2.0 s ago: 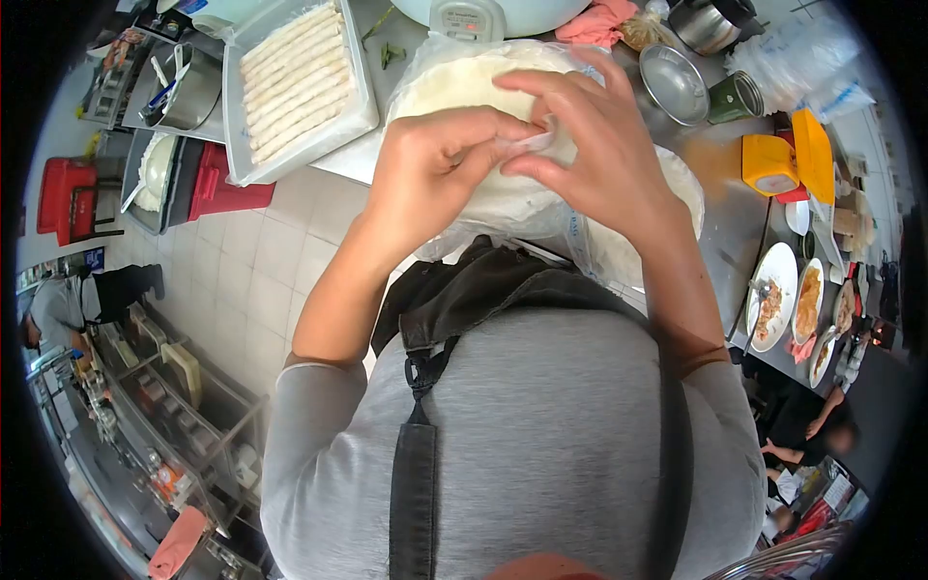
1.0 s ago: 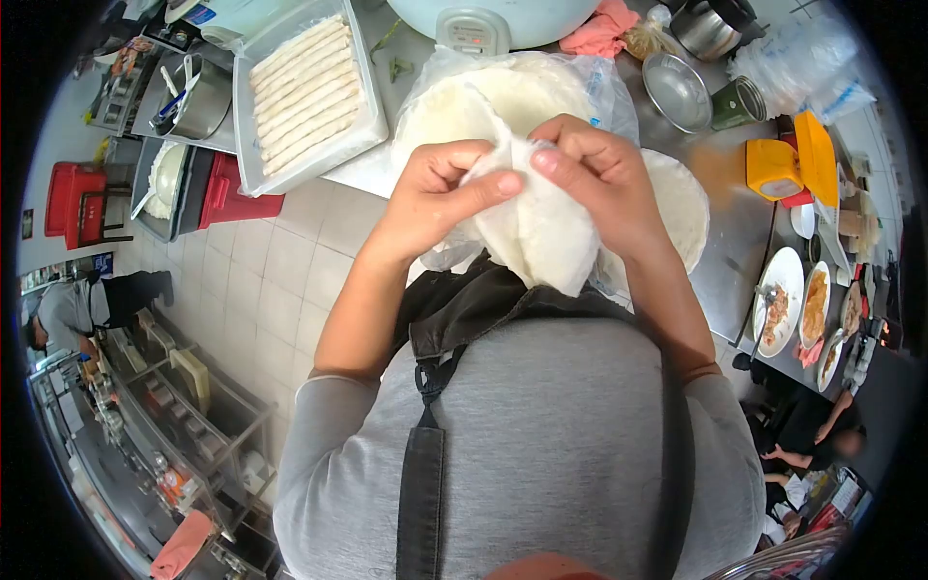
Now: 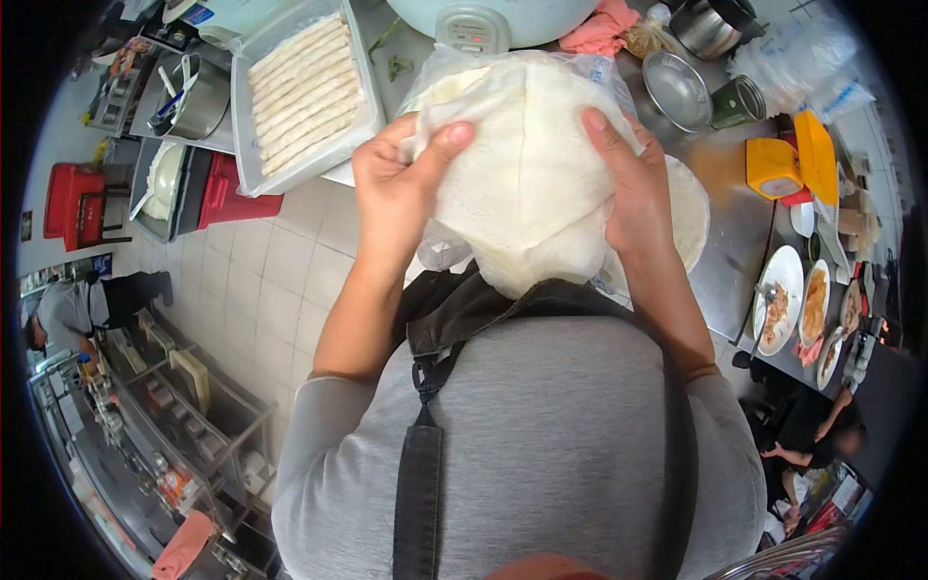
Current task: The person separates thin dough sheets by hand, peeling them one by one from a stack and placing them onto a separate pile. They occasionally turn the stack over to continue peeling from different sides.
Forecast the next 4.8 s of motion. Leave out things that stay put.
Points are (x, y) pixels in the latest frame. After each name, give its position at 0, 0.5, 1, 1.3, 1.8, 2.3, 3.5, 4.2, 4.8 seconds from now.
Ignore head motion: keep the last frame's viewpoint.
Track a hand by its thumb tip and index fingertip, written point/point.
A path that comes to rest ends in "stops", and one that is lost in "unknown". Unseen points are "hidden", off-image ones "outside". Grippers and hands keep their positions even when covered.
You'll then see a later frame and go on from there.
thin dough sheet: (478, 174) (458, 171) (470, 193) (454, 188) (431, 186) (380, 158) (522, 147) (494, 131) (494, 131)
thin dough sheet: (551, 174) (557, 157) (573, 175) (587, 172) (610, 162) (673, 181) (674, 198) (488, 193) (472, 163)
left hand: (470, 121)/(469, 115) (476, 196)/(465, 127) (503, 148)/(493, 118) (416, 144)/(411, 142) (341, 140)/(343, 137) (271, 133)/(279, 123) (470, 120)/(460, 79) (440, 160)/(452, 164) (487, 195)/(488, 191)
right hand: (586, 112)/(573, 96) (611, 118)/(582, 95) (590, 145)/(598, 112) (647, 131)/(652, 123) (713, 143)/(711, 140) (760, 201)/(757, 197) (721, 185)/(723, 162) (514, 209)/(518, 199) (500, 194)/(514, 182)

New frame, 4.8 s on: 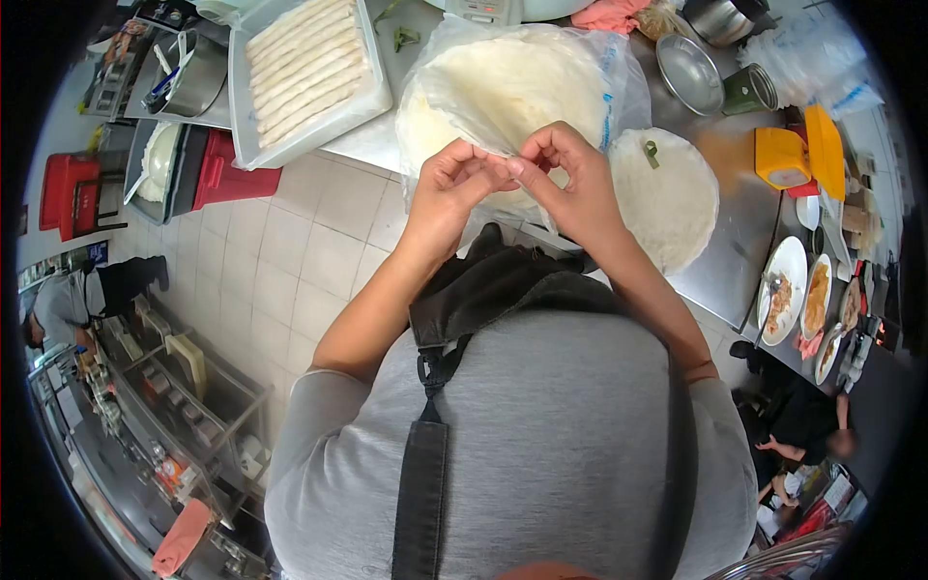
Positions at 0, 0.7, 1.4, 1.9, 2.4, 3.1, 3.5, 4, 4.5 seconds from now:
thin dough sheet: (486, 130) (511, 144) (593, 147) (530, 202) (561, 215) (520, 198) (500, 231) (525, 184) (525, 171)
left hand: (501, 164)/(502, 160) (535, 164)/(506, 161) (466, 63)/(446, 38) (535, 157)/(483, 172) (530, 178)/(495, 185) (454, 157)/(443, 179) (496, 198)/(445, 204) (465, 229)/(485, 119) (432, 165)/(455, 155)
right hand: (515, 163)/(530, 152) (526, 138)/(538, 124) (557, 84)/(557, 43) (529, 140)/(532, 137) (545, 141)/(565, 119) (585, 133)/(575, 134) (521, 166)/(550, 115) (555, 147)/(547, 142) (610, 127)/(599, 125)

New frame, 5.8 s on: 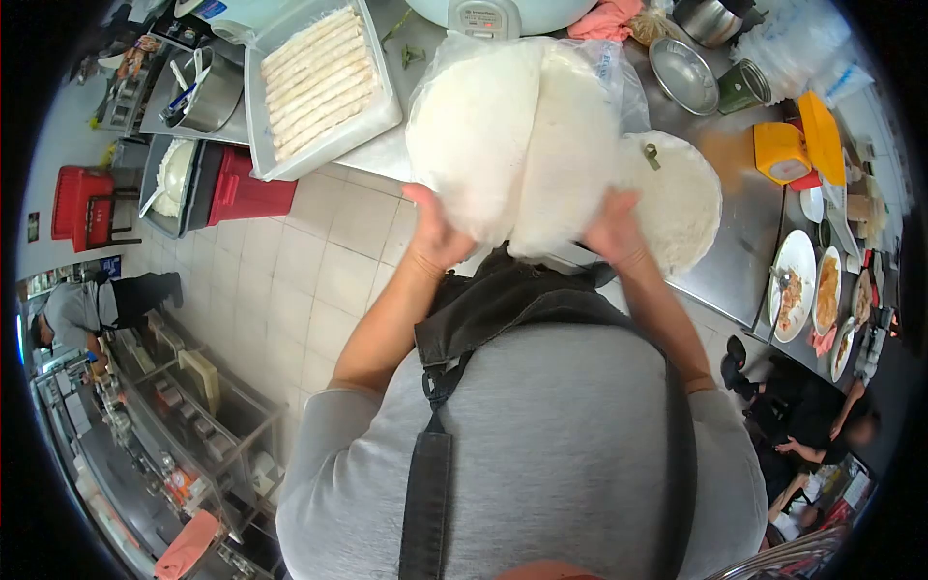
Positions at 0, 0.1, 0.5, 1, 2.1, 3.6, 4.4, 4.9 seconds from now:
thin dough sheet: (563, 159) (537, 181) (591, 159) (607, 173) (738, 242) (508, 128) stops
thin dough sheet: (476, 145) (485, 175) (481, 163) (453, 158) (481, 98) hidden hidden hidden
left hand: (399, 176)/(479, 144) (440, 182)/(507, 155) (416, 139)/(472, 128) (341, 138)/(408, 111) (352, 51)/(432, 26) (434, 113)/(448, 109) unknown
right hand: (601, 179)/(558, 157) (544, 209)/(538, 183) (653, 153)/(615, 128) (697, 163)/(673, 139) (792, 259)/(784, 234) (577, 135)/(567, 93) (506, 107)/(503, 73) (633, 162)/(635, 127)

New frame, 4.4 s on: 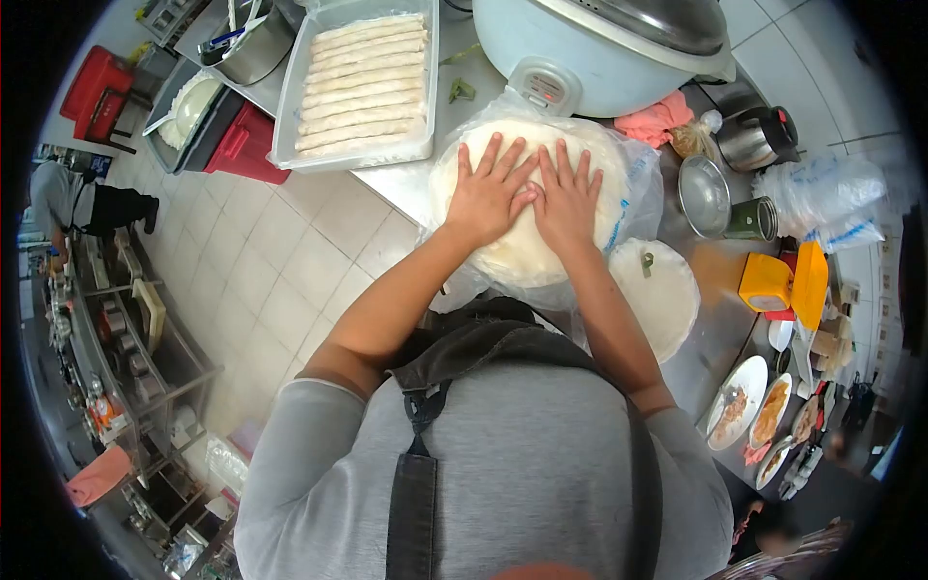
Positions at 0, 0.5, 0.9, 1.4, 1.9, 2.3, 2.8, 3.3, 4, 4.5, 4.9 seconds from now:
small stack of dough sheets: (652, 297) (652, 297) (652, 297) (652, 297) (653, 309) (635, 294) (668, 303) (659, 307) (664, 324) (656, 333) (672, 356)
small green vegetable scrap: (647, 262) (647, 262) (643, 272) (643, 269) (702, 295) (738, 313) stops
right hand: (534, 180)/(544, 146) (630, 267)/(644, 236) (642, 272)/(650, 264) (643, 271)/(646, 262) (728, 310)/(755, 293) (669, 305)/(687, 275) (649, 331)/(662, 298) (653, 326)/(646, 320) (677, 319)/(682, 328) (677, 324)/(676, 315) (689, 342)/(698, 320)

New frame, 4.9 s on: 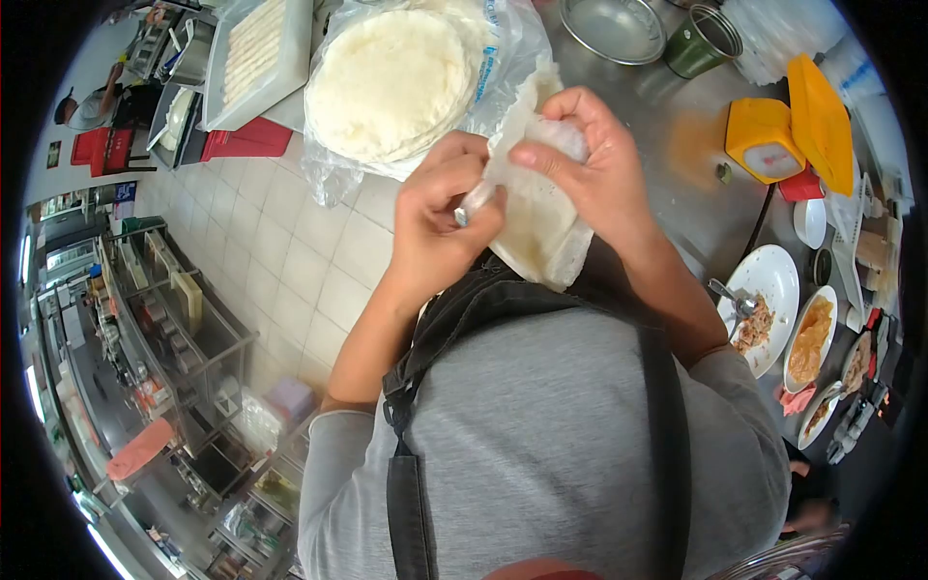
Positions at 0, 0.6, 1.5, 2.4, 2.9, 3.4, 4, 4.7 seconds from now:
small stack of dough sheets: (539, 196) (497, 171) (495, 159) (510, 194) (494, 194) (508, 148) (515, 144) (531, 135)
left hand: (501, 192)/(493, 198) (450, 145)/(458, 124) (478, 162)/(465, 108) (466, 177)/(473, 146) (465, 159)/(471, 135) (448, 166)/(421, 129) (546, 139)/(550, 140) (500, 202)/(535, 143)
right hand: (516, 151)/(532, 119) (523, 146)/(522, 133) (492, 151)/(495, 130) (486, 142)/(504, 112) (497, 143)/(497, 128) (553, 175)/(554, 154) (581, 143)/(602, 117) (571, 139)/(566, 94)

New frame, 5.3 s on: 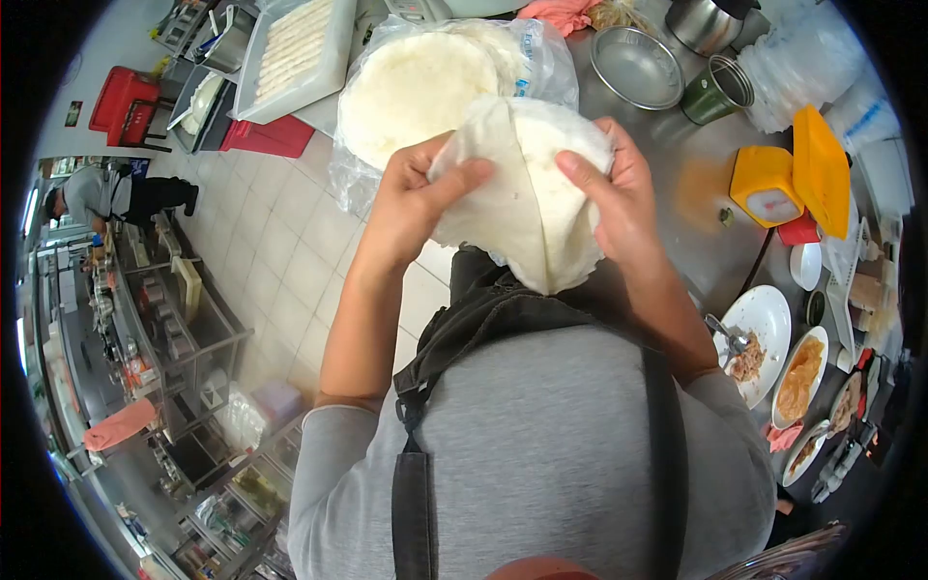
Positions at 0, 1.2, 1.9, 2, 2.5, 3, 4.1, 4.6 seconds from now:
small stack of dough sheets: (544, 186) (533, 195) (553, 203) (556, 191) (572, 199) (553, 194) (577, 177) (589, 160)
thin dough sheet: (486, 196) (474, 199) (474, 210) (461, 209) (465, 201) (469, 216) (314, 160) (411, 99)
left hand: (489, 168)/(497, 155) (506, 181)/(497, 183) (494, 186)/(481, 174) (480, 179)/(481, 161) (457, 203)/(455, 174) (485, 199)/(487, 186) (308, 126)/(317, 114) (371, 89)/(364, 82)
right hand: (551, 162)/(559, 145) (545, 177)/(557, 159) (528, 180)/(522, 165) (556, 162)/(550, 151) (555, 159)/(549, 139) (560, 177)/(562, 153) (592, 122)/(604, 90) (497, 68)/(499, 59)

